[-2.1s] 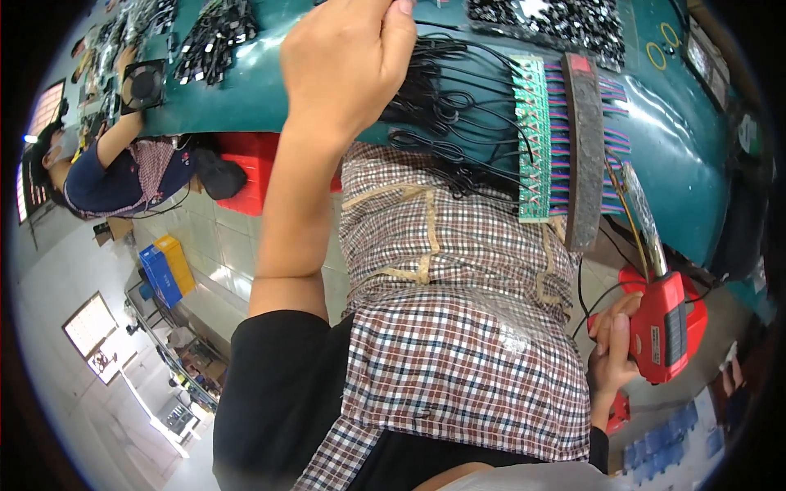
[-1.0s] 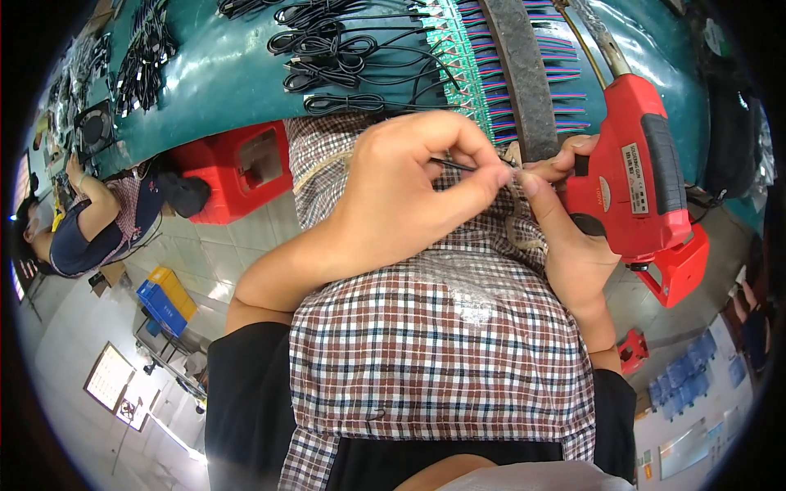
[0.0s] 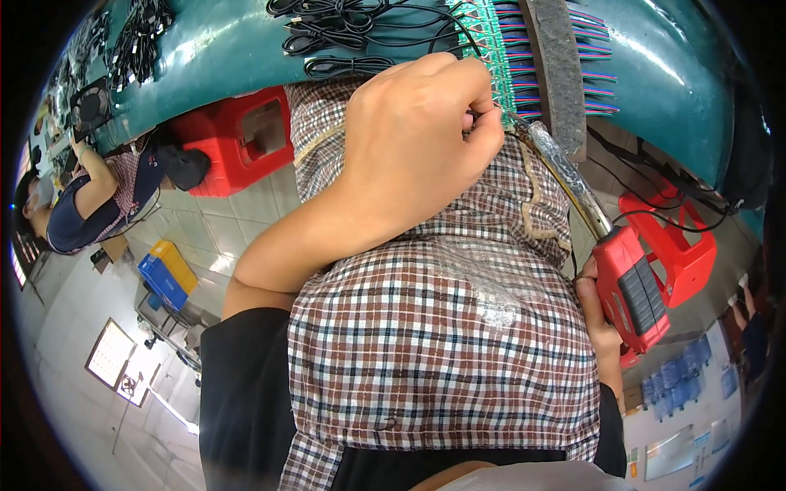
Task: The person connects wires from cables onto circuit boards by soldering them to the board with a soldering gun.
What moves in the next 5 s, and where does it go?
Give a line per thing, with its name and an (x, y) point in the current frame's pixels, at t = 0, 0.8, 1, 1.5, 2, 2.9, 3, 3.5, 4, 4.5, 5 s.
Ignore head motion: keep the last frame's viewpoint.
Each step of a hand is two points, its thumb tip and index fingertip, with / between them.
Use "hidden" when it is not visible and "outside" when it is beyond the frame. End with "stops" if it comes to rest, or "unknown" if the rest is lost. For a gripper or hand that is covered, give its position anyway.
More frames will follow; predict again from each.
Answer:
red soldering gun: (628, 276) (629, 277) (635, 277) (636, 281) (630, 276) (641, 279) (655, 278) (688, 122) (673, 129) (716, 167) (714, 175)
green circuit board with black cables: (489, 52) (489, 52) (489, 52) (489, 52) (489, 52) (489, 52) (489, 52) (494, 40) (478, 32) (142, 29) outside
dark metal weight bar: (559, 68) (559, 68) (559, 68) (559, 68) (559, 68) (559, 68) (559, 68) (563, 47) (591, 44) (652, 80) (658, 87)
coiled black cable: (473, 114) (478, 117) (480, 117) (484, 119) hidden hidden hidden (432, 117) (404, 108) hidden hidden
left hand: (481, 106)/(467, 113) (482, 107)/(468, 114) (483, 106)/(470, 113) (485, 114)/(475, 117) (487, 113)/(476, 116) (491, 116)/(480, 119) (491, 116)/(480, 118) outside outside unknown
right hand: (569, 283)/(582, 260) (580, 281)/(588, 260) (587, 279)/(593, 264) (582, 289)/(594, 270) (577, 287)/(584, 274) (582, 289)/(594, 266) (594, 282)/(602, 262) (591, 125)/(659, 91) (558, 96)/(638, 70) (637, 117)/(680, 121) (642, 129)/(687, 133)

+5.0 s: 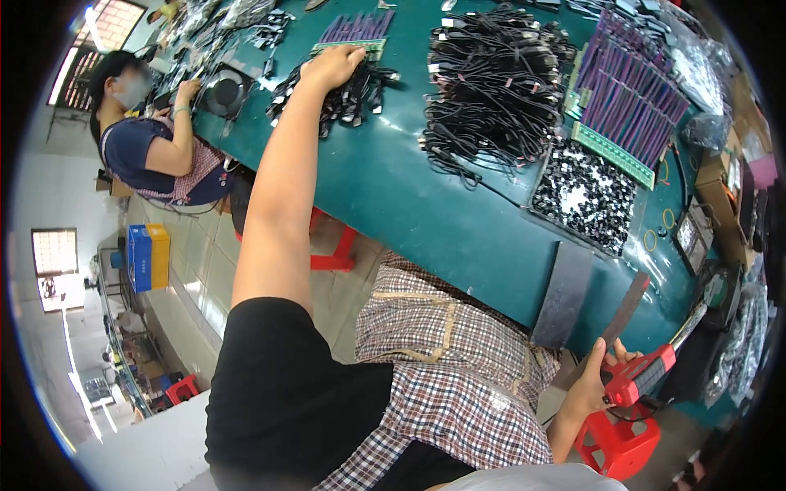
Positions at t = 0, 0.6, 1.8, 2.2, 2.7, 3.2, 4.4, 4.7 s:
red soldering gun: (642, 373) (630, 383) (635, 412) (657, 404) (646, 356) (617, 355) (611, 334) (656, 378)
green circuit board with black cables: (352, 48) (337, 52) (337, 52) (337, 52) (337, 52) hidden hidden hidden
dark metal weight bar: (618, 323) (605, 335) (617, 348) (645, 322) (592, 327) (582, 320) (574, 318) (572, 324)
green circuit board with colored wires: hidden (624, 157) (665, 159) (607, 306) (556, 313) (547, 304) (543, 311) (542, 312)
left hand: (361, 56)/(355, 48) (594, 132)/(566, 105) (635, 95)/(628, 92) (627, 267)/(614, 252) (582, 273)/(572, 268) (560, 265)/(542, 244) (538, 290)/(521, 278) (497, 200)/(494, 192)
right hand: (599, 346)/(631, 348) (582, 355)/(612, 352) (590, 365)/(631, 370) (615, 350)/(655, 348) (578, 341)/(621, 333) (563, 335)/(611, 334) (560, 335)/(609, 326) (600, 358)/(629, 353)

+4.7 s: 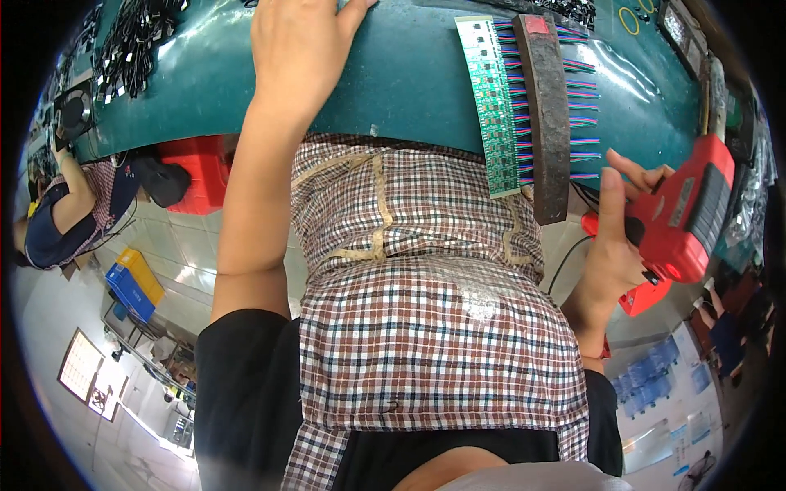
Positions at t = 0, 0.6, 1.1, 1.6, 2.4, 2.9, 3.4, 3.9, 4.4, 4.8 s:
red soldering gun: (690, 203) (689, 256) (670, 252) (672, 244) (681, 240) (680, 240) (646, 246) (630, 235) (630, 228) (636, 228)
coiled black cable: hidden hidden (409, 42) (398, 37) (266, 11) stops
right hand: (605, 171)/(645, 163) (608, 224)/(660, 208) (584, 239)/(630, 208) (591, 244)/(624, 206) (602, 237)/(635, 201) (601, 237)/(632, 202) (572, 287)/(592, 216) (558, 250)/(569, 228) (560, 241)/(572, 238) (565, 240)/(577, 233)

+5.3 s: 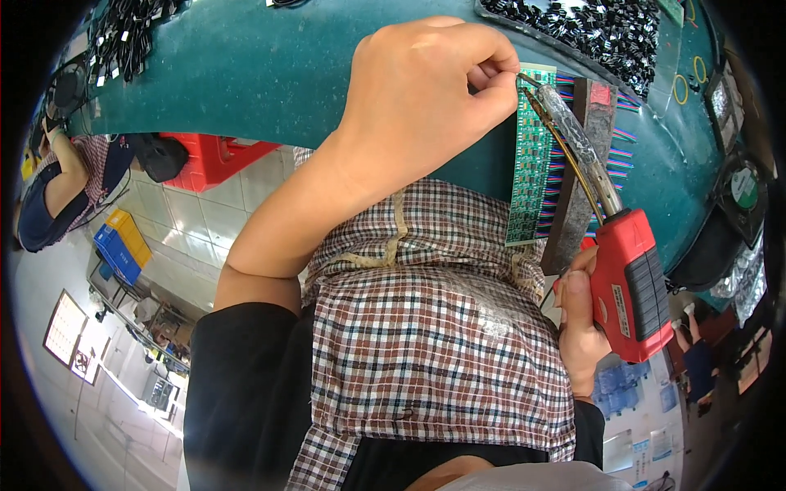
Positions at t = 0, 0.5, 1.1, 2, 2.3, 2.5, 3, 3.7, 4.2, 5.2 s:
red soldering gun: (630, 275) (630, 277) (653, 303) (660, 315) (660, 314) (659, 311) (658, 312) (634, 293) (623, 279) (623, 281)
left hand: (508, 79)/(502, 71) (504, 81)/(501, 72) (501, 64)/(485, 61) outside outside outside outside (495, 93)/(503, 79) stops
right hand: (557, 277)/(571, 257) (567, 277)/(576, 272) (586, 280)/(588, 282) (616, 290)/(606, 296) (613, 290)/(605, 293) (612, 288)/(606, 289) (612, 287)/(608, 291) (569, 284)/(580, 284) (563, 275)/(575, 266) (562, 277)/(574, 274)

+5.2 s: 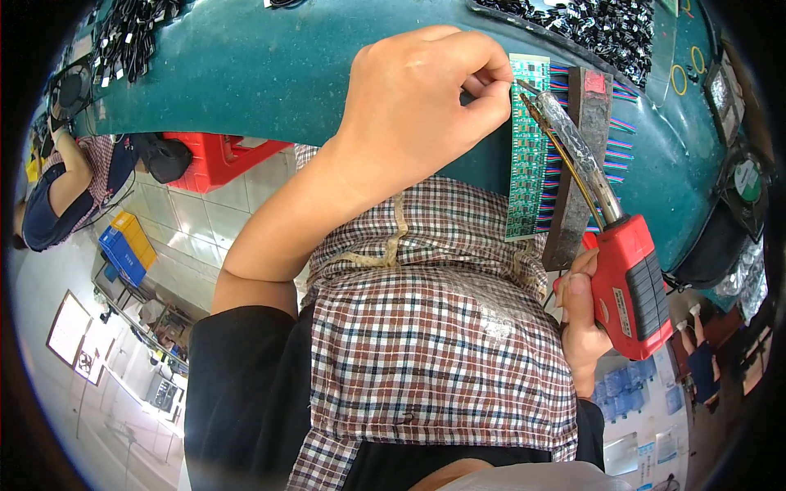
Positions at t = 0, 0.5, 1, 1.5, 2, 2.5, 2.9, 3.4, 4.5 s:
red soldering gun: (630, 277) (631, 279) (634, 281) (628, 275) (639, 282) (627, 273) (643, 281) (689, 309) (626, 286)
left hand: (494, 85)/(497, 74) (494, 82)/(496, 71) (496, 82)/(498, 71) (495, 81)/(497, 70) (496, 81)/(498, 70) (493, 83)/(495, 72) (494, 84)/(496, 73) (582, 1)/outside (490, 92)/(497, 82)
right hand: (567, 274)/(579, 271) (569, 275)/(582, 268) (567, 277)/(578, 266) (569, 272)/(580, 266) (574, 272)/(586, 274) (568, 270)/(579, 263) (578, 271)/(588, 274) (643, 279)/(631, 278) (562, 283)/(574, 283)

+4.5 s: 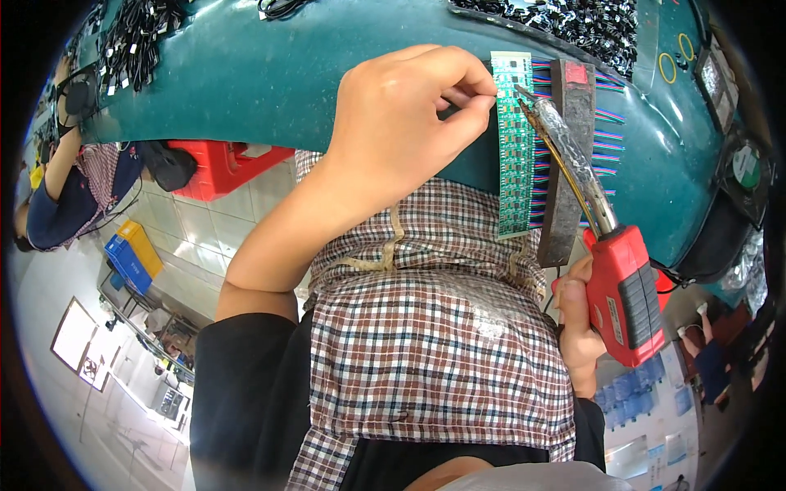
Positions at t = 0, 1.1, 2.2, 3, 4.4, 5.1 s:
red soldering gun: (625, 286) (623, 279) (619, 283) (650, 306) (616, 287) (621, 287)
right hand: (560, 285)/(572, 285) (560, 279)/(570, 264) (564, 282)/(577, 271) (592, 285)/(599, 275) (559, 285)/(567, 275) (560, 288)/(567, 276)

